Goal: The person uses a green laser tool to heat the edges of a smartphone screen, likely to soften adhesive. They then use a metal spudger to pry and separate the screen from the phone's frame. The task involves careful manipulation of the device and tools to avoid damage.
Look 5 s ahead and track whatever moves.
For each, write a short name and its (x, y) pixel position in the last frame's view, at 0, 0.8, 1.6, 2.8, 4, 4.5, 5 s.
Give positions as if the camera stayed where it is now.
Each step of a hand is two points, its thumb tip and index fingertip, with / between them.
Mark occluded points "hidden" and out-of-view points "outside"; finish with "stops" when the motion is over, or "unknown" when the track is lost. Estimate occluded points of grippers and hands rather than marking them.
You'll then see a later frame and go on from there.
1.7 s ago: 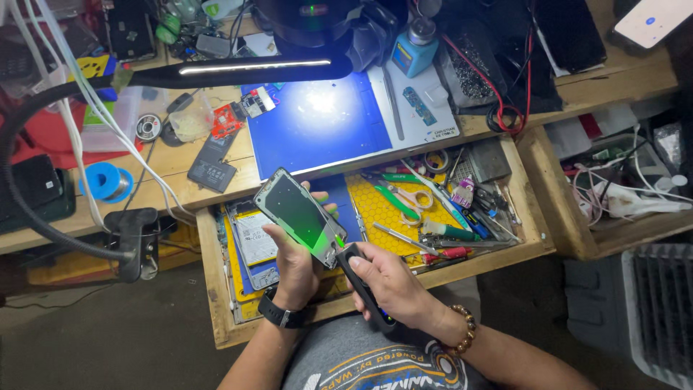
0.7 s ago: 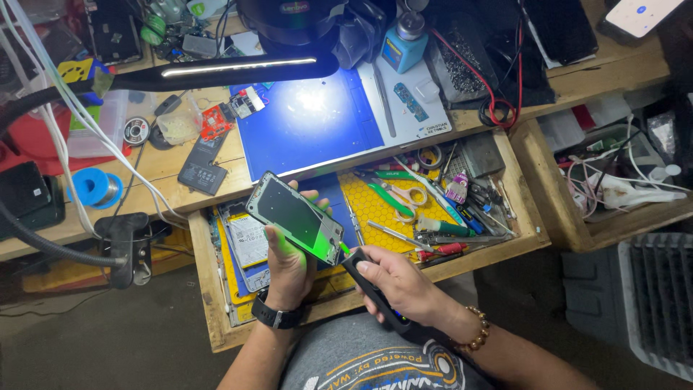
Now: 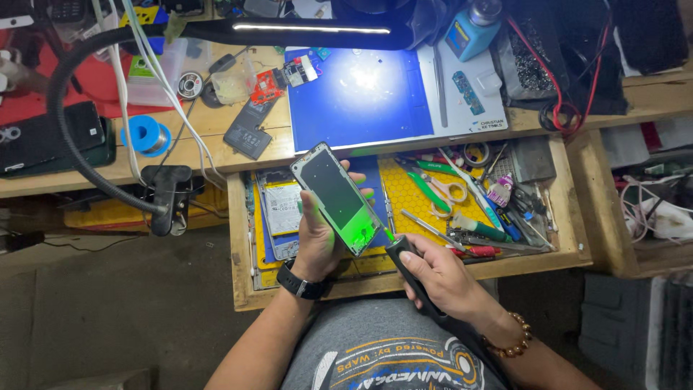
smartphone frame with black panel: (336, 198) (345, 205) (346, 205) (353, 213) stops
black rotary tool with green light and metal rod: (417, 277) (415, 273) (415, 273) (409, 260) (418, 259) (406, 263) (405, 264)
left hand: (302, 195)/(345, 164) (306, 191)/(358, 170) (308, 191)/(360, 171) (318, 196)/(370, 179) stops
right hand: (404, 255)/(390, 249) (402, 252)/(390, 237) (400, 254)/(390, 237) (400, 240)/(386, 232) (405, 237)/(389, 230) (397, 239)/(385, 242) (394, 238)/(384, 242)

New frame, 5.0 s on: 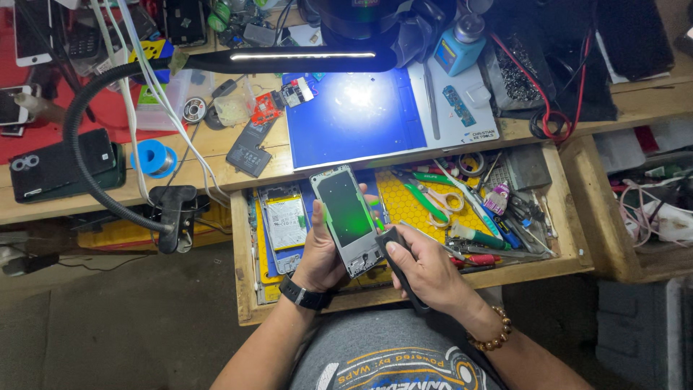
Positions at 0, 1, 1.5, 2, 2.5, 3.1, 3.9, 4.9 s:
smartphone frame with black panel: (346, 220) (350, 222) (350, 220) (349, 220) (352, 220) (363, 224) (349, 227) (350, 230)
left hand: (313, 201)/(363, 186) (315, 200)/(368, 190) (314, 201)/(365, 190) (316, 201)/(363, 189) (320, 203)/(364, 190) (352, 214)/(344, 173) (299, 194)/(341, 177) (306, 195)/(340, 181)
right hand: (389, 243)/(380, 247) (394, 244)/(381, 234) (394, 243)/(384, 240) (393, 243)/(382, 234) (395, 243)/(383, 233) (400, 249)/(388, 237) (388, 259)/(387, 234) (387, 258)/(387, 238)

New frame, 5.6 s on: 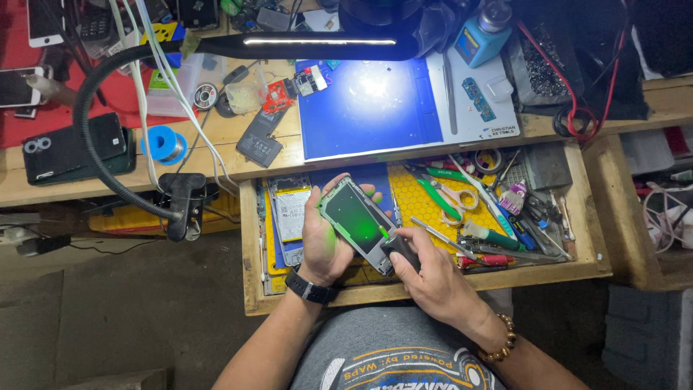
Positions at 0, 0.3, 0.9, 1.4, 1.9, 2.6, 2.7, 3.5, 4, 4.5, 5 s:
black rotary tool with green light and metal rod: (403, 255) (403, 255) (403, 254) (400, 256) (400, 256) (401, 256) (401, 256) (404, 255) (415, 259) (434, 269) (415, 257)
left hand: (313, 188)/(349, 176) (313, 187)/(349, 175) (312, 187)/(348, 175) (312, 187)/(349, 176) (311, 187)/(348, 175) (311, 187)/(348, 175) (311, 186)/(348, 175) (312, 187)/(348, 177) (307, 189)/(343, 175) (302, 189)/(342, 174) (299, 194)/(341, 174)
right hand: (394, 254)/(396, 234) (393, 256)/(396, 235) (394, 254)/(395, 234) (391, 258)/(390, 237) (391, 259)/(390, 238) (390, 258)/(390, 238) (390, 258)/(390, 237) (394, 254)/(393, 237) (406, 260)/(406, 247) (423, 270)/(422, 254) (408, 259)/(408, 242)

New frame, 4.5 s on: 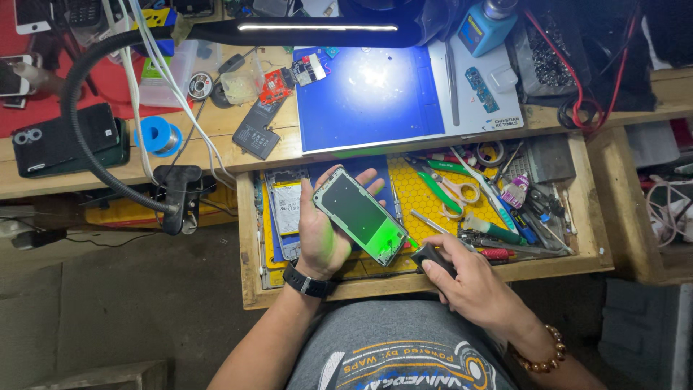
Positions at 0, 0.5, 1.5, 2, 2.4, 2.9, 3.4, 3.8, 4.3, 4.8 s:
smartphone frame with black panel: (361, 216) (362, 214) (355, 191) (375, 189) (378, 192) (372, 191) (374, 190) (375, 190) (376, 192) (382, 202)
black rotary tool with green light and metal rod: (435, 263) (416, 251) (416, 244) (422, 245) (411, 254) (426, 244) (446, 237) (441, 241) (418, 250) (475, 222)
left hand: (302, 181)/(343, 165) (298, 187)/(341, 165) (303, 189)/(320, 160) (328, 186)/(338, 169) (318, 181)/(355, 169) (312, 181)/(350, 170) (313, 180)/(350, 169) (313, 181)/(350, 169) (315, 181)/(352, 170) (320, 179)/(360, 176)
right hand: (424, 264)/(423, 248) (409, 253)/(409, 235) (409, 246)/(416, 228) (414, 244)/(422, 225) (403, 256)/(411, 233) (420, 245)/(427, 226) (438, 236)/(446, 223) (432, 239)/(439, 225) (408, 252)/(415, 232) (462, 230)/(460, 196)

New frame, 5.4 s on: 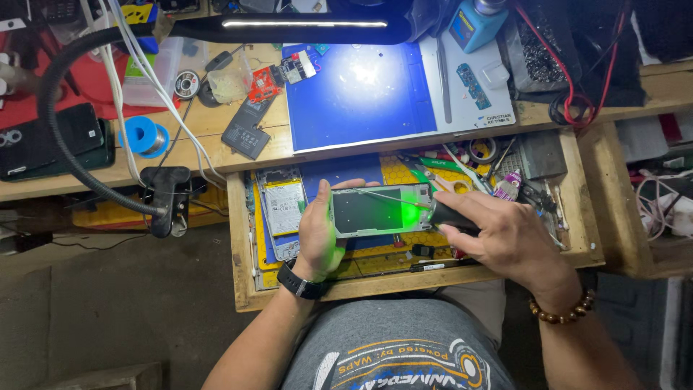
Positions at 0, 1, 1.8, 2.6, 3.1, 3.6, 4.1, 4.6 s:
smartphone frame with black panel: (382, 210) (374, 207) (375, 200) (373, 191) (373, 196) (376, 199) stops
black rotary tool with green light and metal rod: (454, 219) (437, 231) (423, 245) (437, 237) (438, 241) (437, 243) (445, 238) (450, 233)
left hand: (321, 181)/(364, 181) (311, 180)/(360, 178) (315, 181)/(357, 176) (321, 183)/(348, 170) (347, 197)/(354, 177) (356, 203)/(362, 178) (353, 199)/(362, 178) (344, 189)/(360, 178)
right hand: (443, 231)/(441, 193) (427, 242)/(429, 206) (411, 253)/(417, 219) (426, 240)/(435, 212) (427, 243)/(437, 214) (426, 247)/(434, 218) (431, 243)/(441, 213) (442, 233)/(453, 208)

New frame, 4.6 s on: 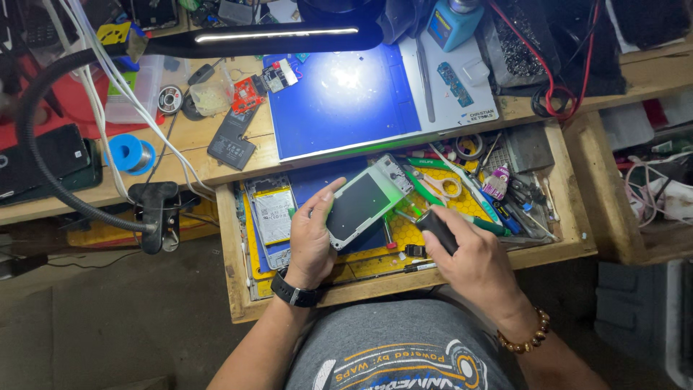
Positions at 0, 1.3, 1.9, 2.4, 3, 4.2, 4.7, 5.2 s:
smartphone frame with black panel: (364, 202) (382, 218) (363, 240) (345, 229) stops
black rotary tool with green light and metal rod: (437, 231) (425, 233) (393, 234) (406, 244) (397, 246) stops
left hand: (329, 193)/(345, 181) (347, 209)/(374, 188) (338, 193)/(371, 176) (312, 188)/(335, 164) (312, 187)/(342, 168) stops
right hand: (428, 231)/(439, 205) (422, 216)/(410, 196) (390, 217)/(376, 199) (395, 248)/(395, 220) (389, 250)/(390, 224) (388, 253)/(387, 227) stops

